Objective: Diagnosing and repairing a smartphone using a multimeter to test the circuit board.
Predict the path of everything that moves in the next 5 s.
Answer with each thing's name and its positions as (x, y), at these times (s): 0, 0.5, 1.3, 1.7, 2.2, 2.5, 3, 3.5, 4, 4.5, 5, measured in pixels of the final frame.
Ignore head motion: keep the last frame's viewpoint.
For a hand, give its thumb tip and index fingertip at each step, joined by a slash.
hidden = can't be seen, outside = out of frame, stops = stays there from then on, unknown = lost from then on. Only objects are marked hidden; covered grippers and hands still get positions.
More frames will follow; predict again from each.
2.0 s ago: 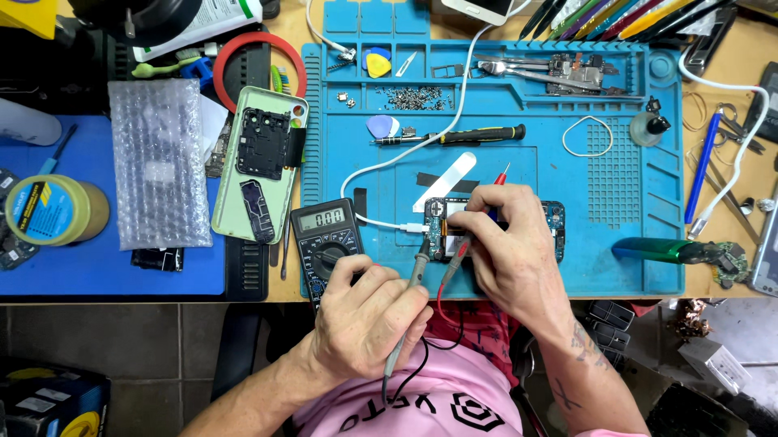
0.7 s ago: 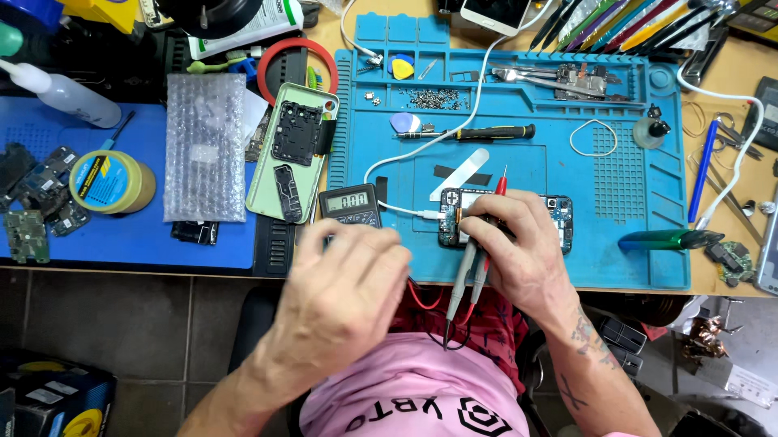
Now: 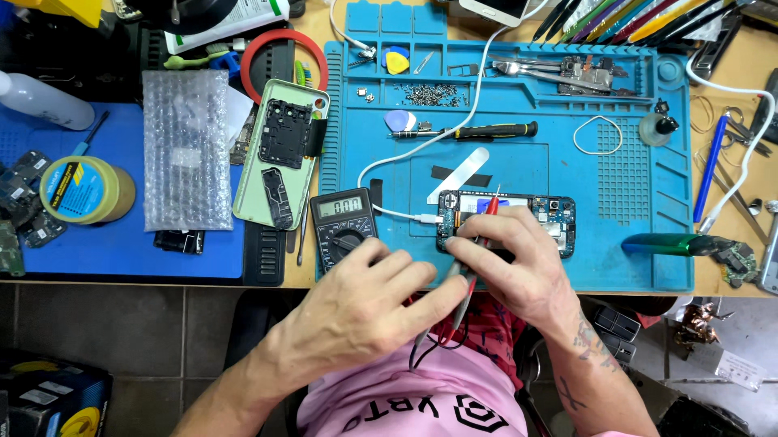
opened smartphone: (506, 225) (506, 224) (529, 211) stops
gray multimeter probe with red lead: (477, 261) (533, 258) (605, 287) (576, 305) (572, 301) (567, 302) (559, 302) (553, 302) stops
gray multimeter probe with black lead: (442, 291) (434, 202) (459, 233) (514, 167) (509, 177) (508, 176) (508, 179) (506, 180) stops
left hand: (441, 292)/(455, 279) (426, 229)/(442, 223) (484, 264)/(502, 253) (535, 202)/(510, 209) (529, 196)/(510, 212) (527, 196)/(511, 211) (528, 200)/(510, 211) (524, 205)/(506, 214) (521, 207)/(495, 212) stops
right hand: (466, 256)/(453, 237) (482, 266)/(497, 218) (575, 289)/(573, 265) (532, 288)/(536, 277) (517, 282)/(522, 276) (513, 283)/(517, 276) (508, 277)/(509, 272) (500, 275)/(504, 270) stops

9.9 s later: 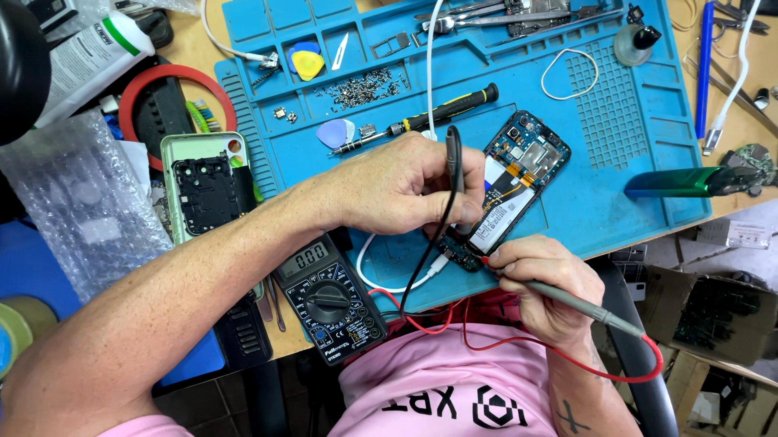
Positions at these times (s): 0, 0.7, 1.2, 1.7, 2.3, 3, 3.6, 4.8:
gray multimeter probe with red lead: (562, 296) (566, 298) (566, 299) (564, 296) (567, 291) (571, 230) (598, 247) (514, 309)
gray multimeter probe with black lead: (457, 180) (452, 187) (451, 188) (453, 186) (451, 178) (439, 157) stops
left hand: (484, 213)/(472, 215) (482, 220)/(470, 221) (480, 220)/(472, 222) (480, 218)/(472, 220) (485, 211)/(474, 215) (483, 158)/(503, 158) (491, 162)/(502, 160) (482, 166)/(486, 174)
right hand: (499, 282)/(501, 273) (502, 283)/(500, 274) (500, 282)/(502, 275) (498, 281)/(501, 272) (503, 279)/(505, 270) (545, 190)/(537, 166) (556, 211)/(548, 195) (474, 269)/(466, 259)

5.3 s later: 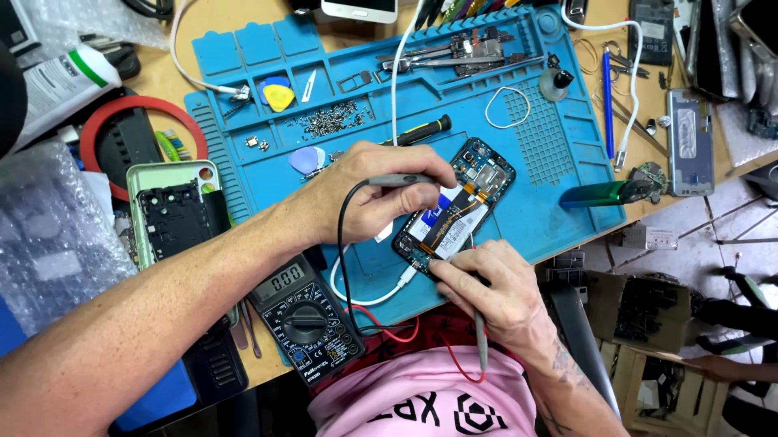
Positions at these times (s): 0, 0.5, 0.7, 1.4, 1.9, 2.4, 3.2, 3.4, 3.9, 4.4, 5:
opened smartphone: (456, 209) (462, 207) (467, 205) (469, 206) (469, 207) (471, 207) (477, 204) stops
gray multimeter probe with red lead: (478, 310) (525, 251) (522, 250) (528, 246) (529, 242) (534, 252) (524, 257) (522, 253) (521, 255) (527, 253) (529, 253)
gray multimeter probe with black lead: (407, 180) (434, 204) (442, 202) (445, 208) (446, 211) (454, 212) (464, 200) (463, 203) (460, 203) (458, 200) (468, 202)
left hand: (443, 187)/(450, 197) (451, 219)/(477, 196) (458, 220)/(484, 198) (451, 221)/(467, 208) (447, 225)/(472, 208) (449, 218)/(475, 208) (467, 213)/(468, 210) (469, 217)/(472, 210) (459, 214)/(477, 206) (468, 204)/(471, 206) (473, 207)/(482, 204)
right hand: (444, 279)/(438, 265) (492, 231)/(485, 205) (490, 225)/(480, 204) (499, 217)/(488, 192) (502, 210)/(490, 189) (505, 220)/(495, 196) (489, 226)/(478, 211) (490, 214)/(478, 203) (489, 217)/(483, 215) (491, 220)/(482, 203) (496, 218)/(490, 207)

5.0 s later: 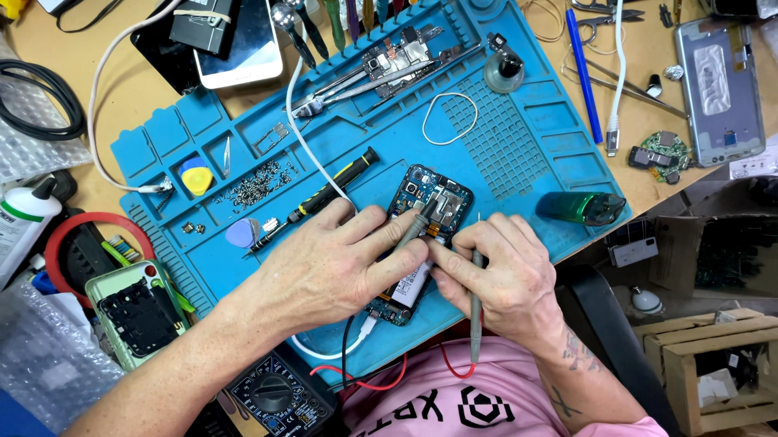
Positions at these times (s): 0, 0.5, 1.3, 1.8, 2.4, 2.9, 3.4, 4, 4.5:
opened smartphone: (417, 245) (414, 247) (410, 250) (407, 249) (401, 287) (374, 317) (369, 324) (367, 332) (365, 349)
gray multimeter probe with red lead: (477, 295) (480, 292) (469, 292) (453, 283) (490, 340) (448, 403) (441, 413) (436, 418) outside
gray multimeter probe with black lead: (396, 250) (389, 249) (373, 263) (376, 241) (318, 264) (303, 281) (299, 287) (287, 308) (293, 310)
left hand: (402, 255)/(414, 247) (398, 259)/(408, 249) (380, 258)/(387, 259) (404, 287)/(390, 242) (385, 301)/(351, 245) (357, 316)/(330, 263) (352, 326)/(325, 275) (348, 338)/(314, 307) (351, 346)/(316, 313)
right hand: (433, 261)/(430, 245) (443, 255)/(436, 225) (439, 245)/(427, 218) (465, 210)/(458, 166) (428, 284)/(431, 215) (386, 364)/(402, 285) (376, 375)/(389, 304) (379, 374)/(386, 315) (378, 390)/(380, 343)

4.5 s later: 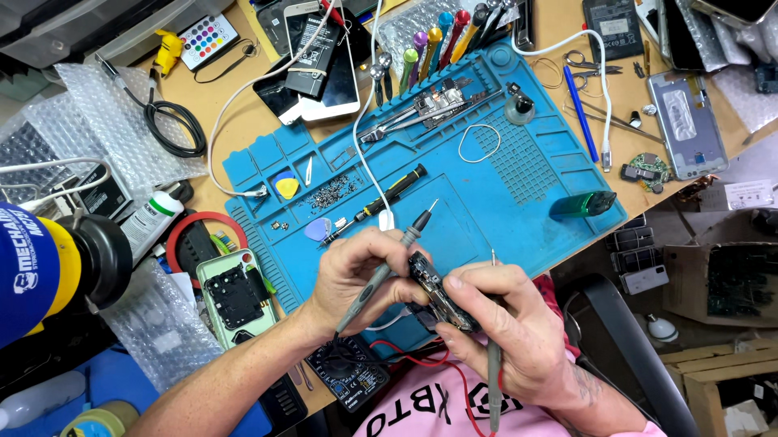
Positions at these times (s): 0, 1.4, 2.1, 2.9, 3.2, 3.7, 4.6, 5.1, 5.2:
opened smartphone: (439, 295) (443, 299) (445, 286) (438, 294) (437, 295) (437, 297) (447, 248) (448, 241) (446, 238)
gray multimeter probe with red lead: (494, 353) (497, 354) (493, 339) (486, 348) (484, 348) (482, 349) (500, 288) (507, 272) (511, 273)
left hand: (426, 297)/(402, 272) (428, 299)/(404, 278) (426, 294)/(396, 275) (421, 293)/(394, 277) (421, 293)/(394, 279) (423, 295)/(396, 281) (421, 272)/(399, 257) (421, 266)/(405, 257) (416, 261)/(400, 252)
right hand: (448, 327)/(454, 283) (450, 326)/(458, 287) (450, 307)/(456, 267) (443, 317)/(452, 279) (443, 318)/(452, 282) (443, 319)/(451, 284) (458, 253)/(479, 206) (457, 237)/(476, 210) (458, 239)/(474, 200)

